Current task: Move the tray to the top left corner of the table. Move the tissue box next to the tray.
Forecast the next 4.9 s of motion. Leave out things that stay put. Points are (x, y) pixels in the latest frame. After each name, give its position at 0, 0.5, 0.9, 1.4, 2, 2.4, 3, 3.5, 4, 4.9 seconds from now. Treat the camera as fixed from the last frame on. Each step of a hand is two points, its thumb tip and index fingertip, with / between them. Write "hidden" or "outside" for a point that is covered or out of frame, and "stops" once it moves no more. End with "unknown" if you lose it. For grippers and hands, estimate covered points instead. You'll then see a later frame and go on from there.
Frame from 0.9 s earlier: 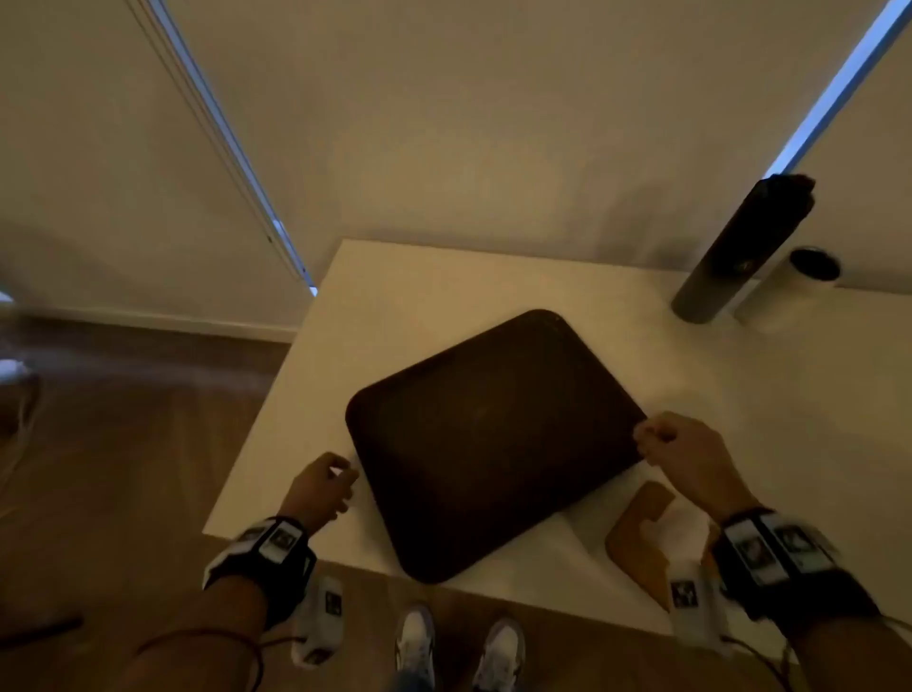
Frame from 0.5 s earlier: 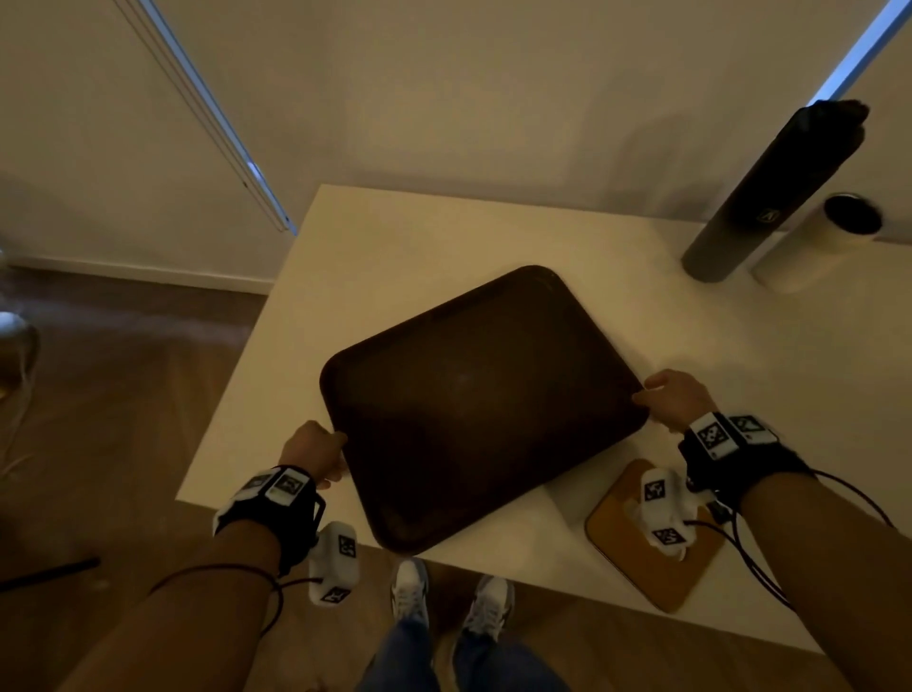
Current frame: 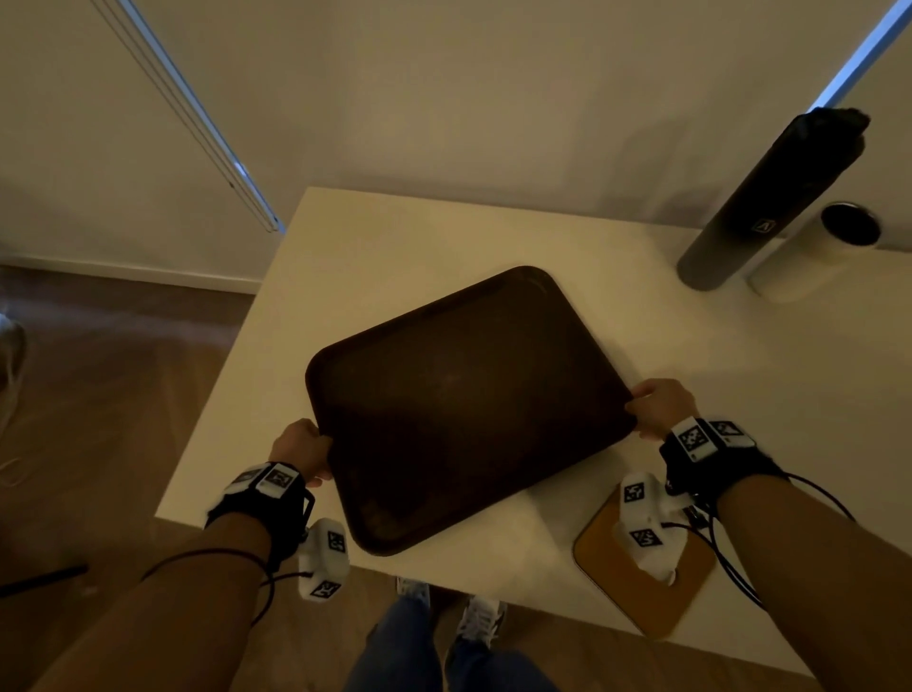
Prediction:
dark brown tray: (467, 404) (483, 343) (510, 305) (516, 286) (518, 283) stops
tissue box with orange-brown lid: (646, 558) (646, 558) (646, 558) (646, 558) (646, 558) (646, 558) (646, 558) (646, 558) (629, 544) (428, 276)
left hand: (329, 445)/(328, 446) (351, 341)/(352, 344) (381, 283)/(385, 280) (396, 254)/(399, 250) (398, 253)/(401, 249) (399, 251)/(398, 247) (486, 307)/(491, 308) (624, 479)/(621, 462) (629, 496)/(626, 487) (397, 223)/(406, 228)
right hand: (632, 409)/(625, 401) (643, 392)/(637, 386) (642, 380)/(642, 377) (640, 370)/(642, 366) (641, 359)/(644, 359) (640, 357)/(645, 359) (695, 373)/(709, 382) (714, 577)/(716, 576) (688, 573)/(696, 558) (445, 260)/(467, 260)

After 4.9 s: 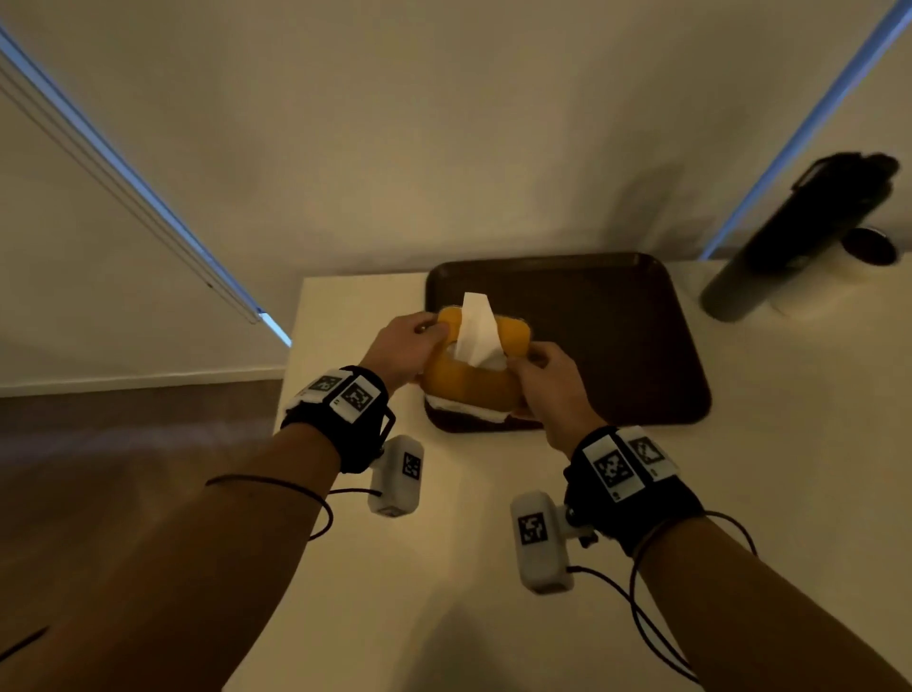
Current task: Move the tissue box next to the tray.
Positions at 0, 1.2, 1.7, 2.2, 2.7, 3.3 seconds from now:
tissue box with orange-brown lid: (477, 362) (354, 306) (353, 302) (339, 293) (331, 280) (331, 276)
left hand: (446, 320)/(446, 317) (301, 282)/(307, 282) (295, 309)/(304, 307) (289, 309)/(295, 307) (285, 298)/(291, 296) (287, 294)/(293, 294)
right hand: (508, 351)/(521, 341) (368, 306)/(398, 295) (352, 327)/(372, 309) (349, 313)/(362, 294) (343, 297)/(351, 280) (344, 294)/(352, 278)

